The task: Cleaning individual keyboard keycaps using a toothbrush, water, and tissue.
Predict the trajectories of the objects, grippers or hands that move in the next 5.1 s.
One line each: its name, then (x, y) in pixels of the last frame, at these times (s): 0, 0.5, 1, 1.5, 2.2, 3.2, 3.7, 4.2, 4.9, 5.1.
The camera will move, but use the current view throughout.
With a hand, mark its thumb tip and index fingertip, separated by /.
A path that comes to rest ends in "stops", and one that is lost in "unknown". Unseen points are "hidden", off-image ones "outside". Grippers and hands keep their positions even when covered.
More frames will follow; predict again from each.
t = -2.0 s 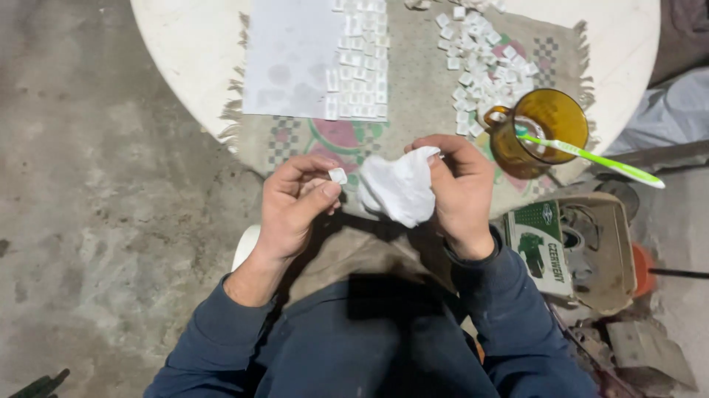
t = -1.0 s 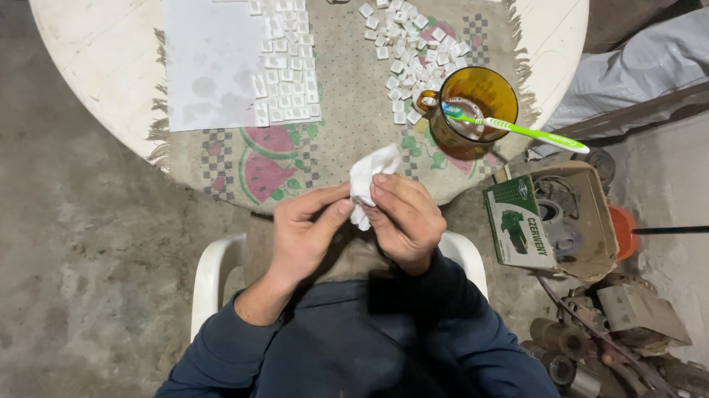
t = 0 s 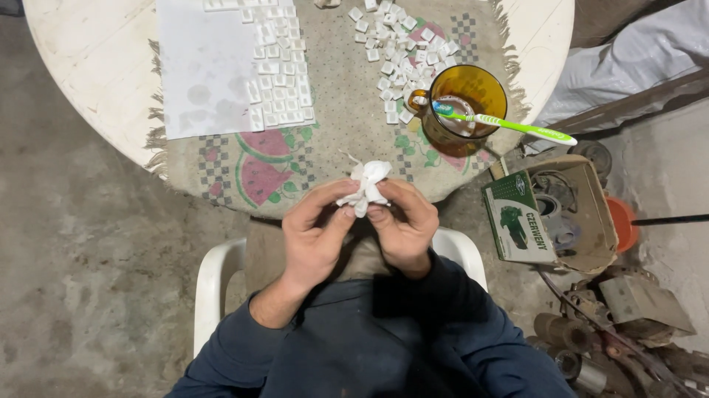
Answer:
crumpled white tissue: (366, 187) (364, 197) (374, 222) (366, 208) (362, 195) (330, 177) (333, 171) (327, 178) (329, 171) (330, 170)
left hand: (350, 210)/(349, 188) (351, 214)/(352, 205) (360, 235)/(369, 218) (354, 224)/(358, 209) (350, 215)/(345, 205) (314, 198)/(300, 188) (323, 195)/(320, 184) (306, 187)/(306, 174) (314, 192)/(309, 171) (327, 198)/(314, 172)
right hand: (369, 207)/(381, 188) (367, 212)/(372, 203) (359, 240)/(384, 228) (359, 223)/(376, 207) (362, 217)/(374, 197) (354, 202)/(348, 187) (337, 202)/(349, 181) (345, 199)/(346, 184) (340, 195)/(345, 184) (339, 195)/(345, 184)

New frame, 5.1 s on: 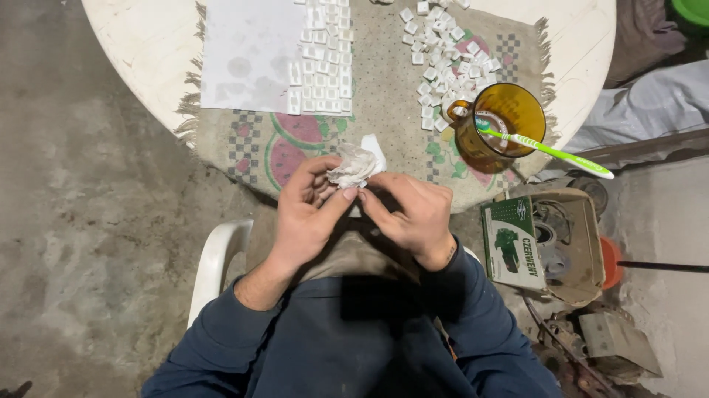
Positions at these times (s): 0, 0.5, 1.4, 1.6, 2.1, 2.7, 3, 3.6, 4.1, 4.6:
white keycap: hidden (371, 186) (396, 207) (384, 174) (350, 111) (313, 43) (296, 12) (306, 54) stops
crumpled white tissue: (357, 165) (356, 169) (344, 169) (328, 212) (321, 241) (328, 243) (327, 245) (308, 224) (202, 75) (207, 126)
left hand: (349, 192)/(341, 163) (348, 191)/(343, 165) (323, 190)/(314, 166) (295, 231)/(289, 204) (290, 250)/(293, 232) (289, 247)/(299, 232) (291, 250)/(298, 234) (277, 238)/(275, 220) (175, 87)/(152, 39) (166, 100)/(145, 62)
right hand: (364, 191)/(373, 180) (379, 192)/(377, 182) (403, 208)/(393, 202) (393, 178)/(389, 169) (319, 24)/(318, 6) (318, 33)/(309, 17) (301, 26)/(298, 12) (311, 36)/(315, 27) (327, 56)/(315, 48) (366, 103)/(356, 89)

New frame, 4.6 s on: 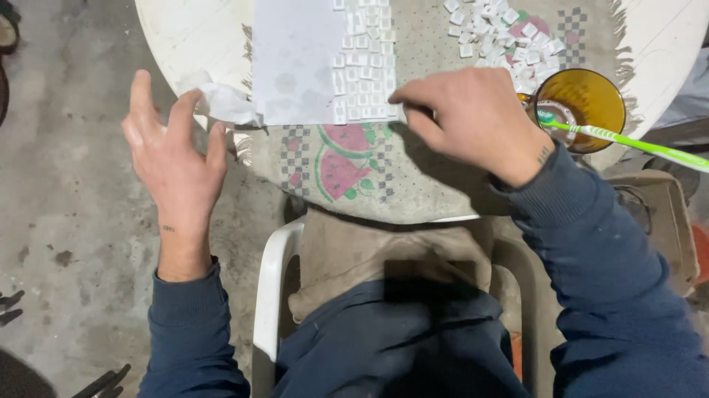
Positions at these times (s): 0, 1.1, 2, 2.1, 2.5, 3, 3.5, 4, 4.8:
green and white toothbrush: (626, 140) (612, 158) (657, 75) (648, 89) (629, 117) (634, 138) (602, 225) (590, 234) (550, 254)
white keycap: hidden hidden hidden (487, 104) (476, 133) (454, 152) (516, 175) (547, 209) hidden
left hand: (216, 128)/(196, 96) (379, 144)/(373, 112) (477, 96)/(474, 87) (479, 109)/(480, 97) (471, 142)/(477, 130) (453, 163)/(450, 143) (511, 187)/(511, 148) (539, 220)/(557, 172) (509, 233)/(522, 207)
right hand: (410, 114)/(398, 100) (629, 192)/(637, 171) (694, 33)/(687, 54) (672, 51)/(672, 68) (640, 117)/(669, 116) (646, 143)/(655, 134) (585, 231)/(591, 207) (573, 236)/(574, 215) (541, 254)/(541, 236)

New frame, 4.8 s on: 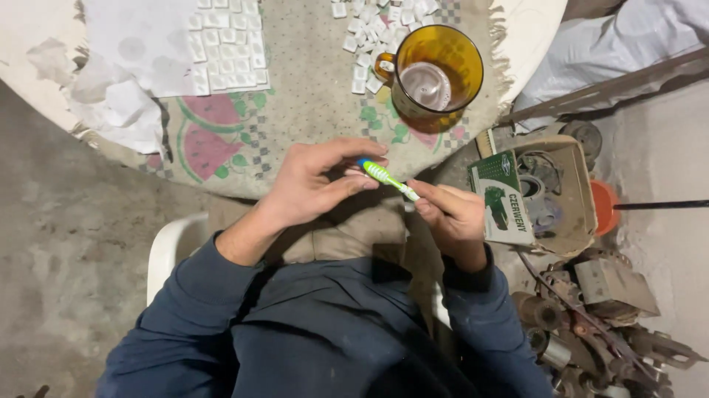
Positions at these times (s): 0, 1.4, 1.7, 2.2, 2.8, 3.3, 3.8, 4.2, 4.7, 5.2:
green and white toothbrush: (417, 199) (367, 181) (367, 182) (368, 171) (367, 188) (375, 186) (378, 188) (390, 187) (358, 187) (357, 187)
white keycap: hidden (305, 113) (305, 114) (316, 131) hidden hidden (303, 159) (306, 158) (294, 139) (304, 131)
left hand: (369, 181)/(376, 151) (302, 127)/(287, 90) (306, 128)/(301, 109) (311, 141)/(304, 115) (311, 166)/(317, 130) (305, 171)/(313, 133) (302, 165)/(304, 139) (301, 167)/(302, 140) (303, 156)/(288, 137) (296, 142)/(295, 122)
right hand: (417, 202)/(417, 184) (367, 184)/(369, 161) (369, 184)/(370, 160) (367, 178)/(371, 152) (367, 188)/(365, 169) (373, 187)/(372, 168) (376, 188)/(375, 169) (381, 189)/(382, 172) (360, 186)/(358, 166) (357, 188)/(356, 168)

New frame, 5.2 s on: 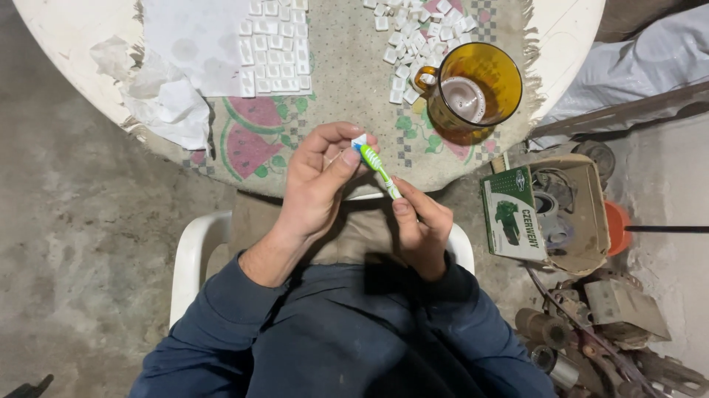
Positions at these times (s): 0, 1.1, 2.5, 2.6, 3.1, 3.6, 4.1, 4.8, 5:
green and white toothbrush: (398, 198) (406, 205) (403, 208) (402, 208) (397, 209) (405, 213) (401, 211) stops
white keycap: (359, 142) (359, 159) (364, 164) (357, 158) (366, 159) (351, 168) (353, 172) (353, 178) (347, 163)
left hand: (351, 152)/(350, 132) (358, 168)/(364, 155) (359, 171)/(370, 160) (351, 167)/(364, 158) (357, 171)/(378, 150) (345, 172)/(361, 155) (352, 182)/(370, 170) (355, 190)/(371, 173) (342, 171)/(360, 157)
right hand: (397, 199)/(398, 179) (405, 204)/(405, 186) (403, 209)/(404, 187) (403, 208)/(404, 188) (397, 208)/(397, 190) (407, 212)/(402, 195) (400, 211)/(401, 195) stops

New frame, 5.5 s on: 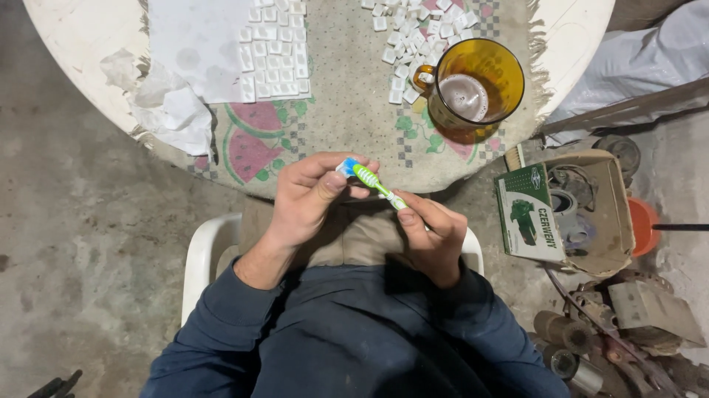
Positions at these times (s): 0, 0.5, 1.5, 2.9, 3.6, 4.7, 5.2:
green and white toothbrush: (403, 207) (403, 203) (420, 198) (418, 201) (412, 207) (431, 208) (422, 211)
white keycap: (345, 169) (342, 160) hidden (350, 171) (338, 184) (347, 181) (348, 185)
left hand: (341, 176)/(359, 161) (339, 168)/(356, 156) (350, 176)/(365, 176) (351, 182)/(360, 167) (335, 194)/(340, 183) (347, 195)/(356, 180) (348, 197)/(354, 192)
right hand: (401, 207)/(400, 190) (400, 203)/(404, 185) (419, 203)/(417, 185) (415, 202)/(417, 184) (407, 212)/(408, 194) (426, 213)/(428, 196) (422, 213)/(421, 199)

